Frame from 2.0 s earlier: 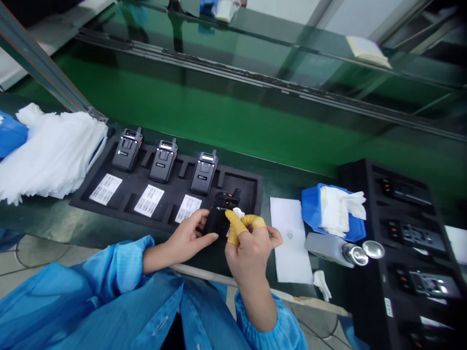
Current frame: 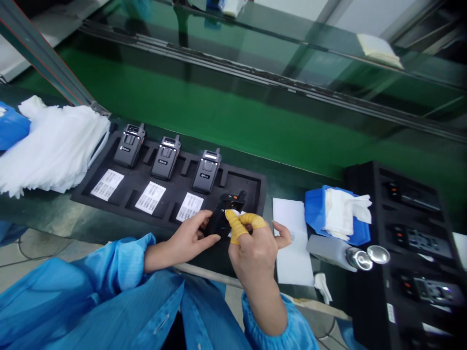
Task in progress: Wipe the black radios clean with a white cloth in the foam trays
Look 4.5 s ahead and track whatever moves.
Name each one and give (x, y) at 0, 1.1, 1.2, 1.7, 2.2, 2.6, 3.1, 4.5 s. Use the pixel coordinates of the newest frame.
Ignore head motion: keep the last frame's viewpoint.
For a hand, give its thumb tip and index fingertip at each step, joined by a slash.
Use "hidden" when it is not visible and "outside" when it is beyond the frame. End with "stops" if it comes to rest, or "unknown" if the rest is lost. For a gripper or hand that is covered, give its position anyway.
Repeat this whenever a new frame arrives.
black handheld radio: (223, 215) (224, 211) (228, 198) (243, 176) stops
small white wiping cloth: (236, 214) hidden hidden (294, 223) stops
small white wiping cloth: hidden (256, 250) (256, 250) (253, 246) (280, 178) (247, 152) (253, 154) (263, 151)
left hand: (218, 237)/(215, 217) (221, 228)/(217, 211) (228, 216)/(221, 202) (242, 188)/(239, 175) (232, 207)/(239, 198) (225, 210)/(240, 199) stops
right hand: (244, 233)/(230, 226) (269, 230)/(262, 228) (287, 229)/(281, 228) (257, 254)/(251, 242) (287, 199)/(277, 186) (255, 170)/(246, 170) (264, 174)/(252, 176) (267, 169)/(257, 177)

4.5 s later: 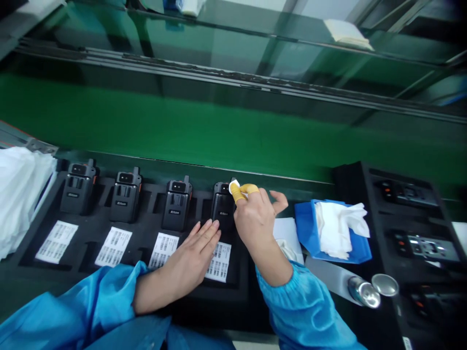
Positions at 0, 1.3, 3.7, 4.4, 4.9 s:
small white wiping cloth: (234, 185) (241, 189) (231, 228) (166, 193) (162, 190)
left hand: (206, 251)/(223, 235) (208, 252)/(222, 235) (169, 265)/(178, 244) stops
right hand: (245, 199)/(237, 207) (251, 202)/(242, 209) (245, 231)/(238, 229) (193, 205)/(190, 213) (190, 202)/(188, 210)

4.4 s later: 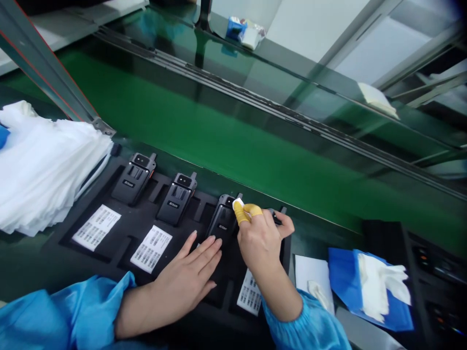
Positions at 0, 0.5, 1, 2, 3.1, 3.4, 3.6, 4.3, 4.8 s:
small white wiping cloth: (238, 203) (234, 200) (230, 197) (238, 205) (237, 202) (253, 209) (243, 203) (251, 208) (256, 226)
right hand: (249, 220)/(240, 228) (247, 217)/(238, 224) (244, 214)/(235, 217) (251, 224)/(242, 231) (250, 219)/(240, 225) (264, 226)/(254, 229) (254, 220)/(245, 223) (262, 227)/(252, 232) (267, 248)/(256, 247)

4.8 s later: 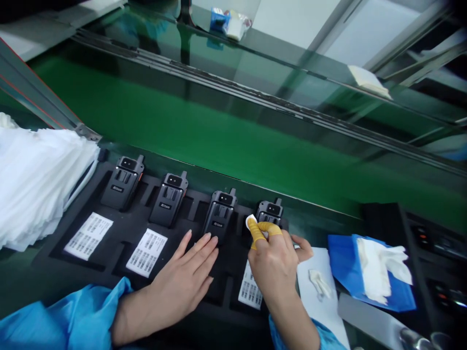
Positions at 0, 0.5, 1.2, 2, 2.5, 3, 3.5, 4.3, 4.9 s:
small white wiping cloth: (251, 221) (216, 222) (202, 198) (188, 188) (171, 181) (181, 183) (180, 183) (177, 181) (191, 196)
left hand: (211, 273)/(221, 252) (212, 275)/(220, 254) (154, 258)/(165, 237) (157, 256)/(166, 235) (157, 256)/(166, 235) (157, 255)/(166, 234) stops
right hand: (263, 242)/(253, 242) (229, 242)/(222, 246) (217, 220)/(207, 220) (200, 199)/(196, 210) (182, 193)/(177, 199) (189, 198)/(185, 205) (188, 196)/(184, 204) (189, 195)/(183, 203) (204, 214)/(193, 213)

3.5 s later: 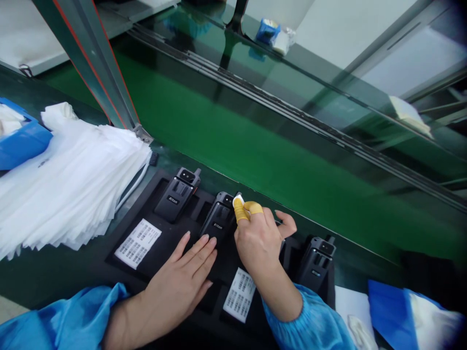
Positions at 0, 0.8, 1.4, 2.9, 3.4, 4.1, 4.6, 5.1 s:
small white wiping cloth: (238, 200) (233, 197) (248, 217) (239, 201) (224, 193) (183, 182) (186, 174) (188, 176)
left hand: (213, 278)/(219, 255) (213, 278)/(220, 255) (212, 277)/(218, 256) (209, 277)/(217, 256) (184, 265)/(193, 242) (167, 250)/(173, 230) stops
right hand: (250, 217)/(240, 223) (248, 215)/(238, 222) (264, 240)/(249, 236) (250, 220)/(241, 225) (241, 214)/(226, 209) (199, 193)/(194, 202) (202, 188)/(195, 194) (198, 189)/(194, 199)

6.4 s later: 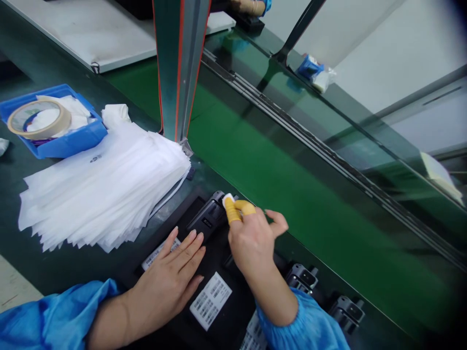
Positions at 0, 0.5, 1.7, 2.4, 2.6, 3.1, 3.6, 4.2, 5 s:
black handheld radio: (209, 217) (209, 217) (209, 217) (209, 217) (209, 217) (209, 217) (206, 215) (213, 213) (221, 228)
small white wiping cloth: (228, 199) (235, 208) (203, 222) (233, 323) (233, 326) outside outside outside outside
left hand: (201, 271)/(208, 252) (200, 272)/(209, 253) (198, 275)/(207, 253) (198, 265)/(208, 245) (198, 264)/(209, 242) (200, 260)/(199, 226) (216, 246)/(205, 217) (204, 224)/(208, 218) (266, 316)/(255, 253)
right hand: (242, 216)/(231, 210) (246, 226)/(237, 223) (216, 240)/(207, 232) outside/(238, 329) outside/(239, 333) outside outside outside outside

